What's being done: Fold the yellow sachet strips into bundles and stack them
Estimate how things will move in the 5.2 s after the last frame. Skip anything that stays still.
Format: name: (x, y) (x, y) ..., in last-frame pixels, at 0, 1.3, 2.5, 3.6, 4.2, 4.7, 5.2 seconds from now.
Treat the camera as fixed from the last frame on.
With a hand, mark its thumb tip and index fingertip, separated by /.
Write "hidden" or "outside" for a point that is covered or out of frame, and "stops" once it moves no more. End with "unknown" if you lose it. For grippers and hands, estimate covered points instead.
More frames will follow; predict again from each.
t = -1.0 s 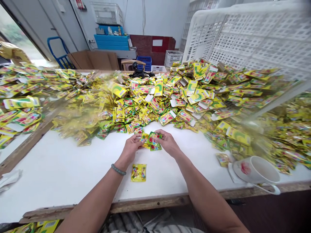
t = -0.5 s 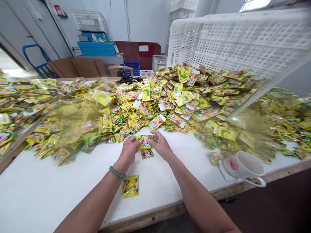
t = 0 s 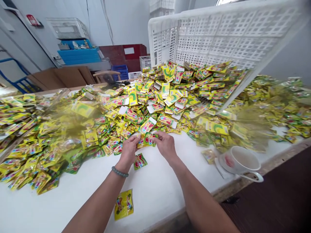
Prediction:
yellow printed carton: (140, 141) (136, 156) (131, 169) (124, 166) (125, 170) (122, 168) (114, 179)
green sachet: (150, 139) (149, 143) (136, 155) hidden hidden hidden hidden
left hand: (145, 135)/(142, 138) (140, 151)/(138, 151) (135, 162)/(135, 156) (128, 160)/(124, 150) (128, 158)/(122, 153) (123, 158)/(122, 152) (119, 168)/(118, 157)
right hand: (150, 135)/(152, 136) (146, 141)/(147, 141) (132, 150)/(135, 153) (130, 154)/(132, 157) (127, 157)/(127, 158) (128, 158)/(123, 155) (130, 154)/(126, 153)

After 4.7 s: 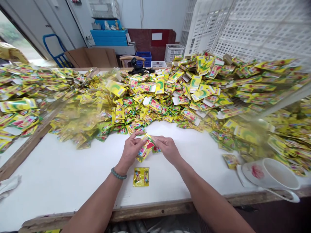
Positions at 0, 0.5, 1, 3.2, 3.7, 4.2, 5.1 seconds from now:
yellow printed carton: (145, 148) (138, 155) hidden hidden hidden hidden hidden
yellow printed carton: hidden hidden hidden hidden (131, 134) (150, 145) (132, 179)
green sachet: hidden hidden hidden hidden (162, 125) (171, 138) (139, 159)
left hand: (149, 139)/(145, 134) (145, 147)/(142, 138) (102, 182)/(98, 180) unknown
right hand: (152, 140)/(147, 137) (152, 137)/(148, 136) (153, 149)/(152, 144) (163, 91)/(164, 88) (155, 125)/(157, 123) (165, 135)/(166, 133) (138, 159)/(137, 159)

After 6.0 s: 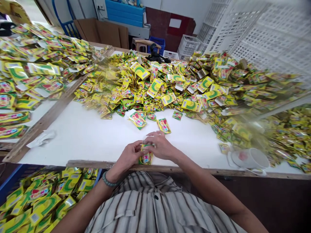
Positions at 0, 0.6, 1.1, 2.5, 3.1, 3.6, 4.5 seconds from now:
yellow printed carton: (164, 126) (164, 126) (164, 126) (159, 127) (137, 130) (141, 136) (140, 137)
yellow sachet: hidden hidden hidden hidden (152, 109) (154, 125) hidden
left hand: (150, 152)/(149, 144) (147, 151)/(143, 145) (147, 149)/(140, 142) (103, 151)/(104, 148) (143, 127)/(137, 124) (145, 133)/(145, 127) (144, 133)/(140, 127)
right hand: (146, 146)/(145, 145) (149, 145)/(148, 144) (148, 144)/(147, 145) (155, 130)/(159, 123) (149, 110)/(152, 110) (154, 120)/(154, 120) (152, 120)/(154, 121)

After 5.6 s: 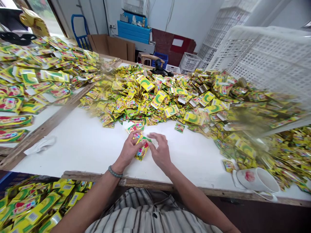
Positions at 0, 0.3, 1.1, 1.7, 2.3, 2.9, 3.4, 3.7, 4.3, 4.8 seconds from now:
yellow printed carton: (133, 129) (133, 129) (133, 129) (133, 129) (133, 129) (141, 139) (141, 142) (141, 142) (138, 136) (145, 141)
green sachet: (180, 128) (180, 128) (180, 128) (180, 128) (171, 131) (158, 133) (155, 132) (151, 136) hidden hidden
yellow sachet: hidden hidden hidden hidden hidden hidden hidden hidden (152, 123) (153, 134)
left hand: (147, 141)/(142, 132) (146, 140)/(142, 135) (147, 141)/(143, 136) (146, 139)/(143, 135) (109, 145)/(101, 153) (145, 138)/(142, 134) (148, 142)/(148, 139) (149, 141)/(147, 137) (145, 135)/(142, 129) (148, 141)/(148, 135)
right hand: (149, 141)/(149, 135) (145, 141)/(146, 143) (149, 141)/(147, 141) (145, 148)/(142, 143) (170, 132)/(169, 127) (155, 132)/(158, 131) (152, 133)/(155, 130) (149, 139)/(151, 137) (154, 127)/(153, 123) (152, 134)/(152, 134)

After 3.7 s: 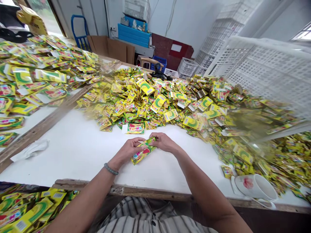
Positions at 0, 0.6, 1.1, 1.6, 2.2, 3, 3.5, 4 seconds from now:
yellow printed carton: (142, 152) (138, 145) (145, 151) (143, 151) stops
yellow sachet: hidden (151, 128) (152, 140) (150, 138) hidden hidden hidden hidden
left hand: (148, 147)/(146, 142) (144, 140)/(140, 134) (147, 147)/(146, 140) (147, 145)/(147, 138) (148, 144)/(146, 137) (146, 142)/(143, 136) stops
right hand: (148, 144)/(150, 142) (153, 131)/(152, 127) (151, 139)/(151, 140) (148, 139)/(147, 134) (149, 140)/(150, 134) (145, 144)/(146, 147) (146, 142)/(146, 143) (149, 142)/(146, 143)

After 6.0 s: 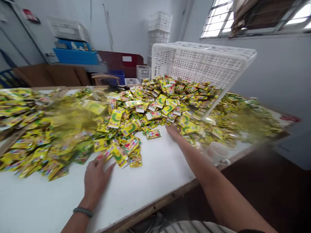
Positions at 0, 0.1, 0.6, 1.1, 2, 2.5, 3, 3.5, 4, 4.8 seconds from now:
yellow printed carton: (104, 156) (104, 158) (103, 159) (110, 174) (100, 168) (104, 168) (103, 169) (103, 181) (103, 178) (100, 178)
yellow carton with green arc: (119, 156) (119, 156) (113, 161) (113, 172) stops
green sachet: hidden hidden hidden hidden (122, 148) (117, 150) (113, 156) (114, 157) (110, 161) hidden
left hand: (111, 163)/(105, 156) (111, 165)/(106, 161) (108, 165)/(102, 157) (101, 176)/(112, 166) (99, 166)/(104, 161) (102, 163)/(107, 163) (113, 170)/(110, 168) (108, 169)/(111, 161) (110, 167)/(110, 162) (103, 165)/(104, 167)
right hand: (161, 124)/(163, 125) (153, 125)/(155, 126) (117, 162)/(117, 143) (121, 139)/(118, 138) (122, 144)/(123, 143) (119, 147)/(120, 144) (116, 153)/(115, 150) (116, 153)/(115, 153) (113, 158)/(110, 160) (115, 144)/(116, 142)

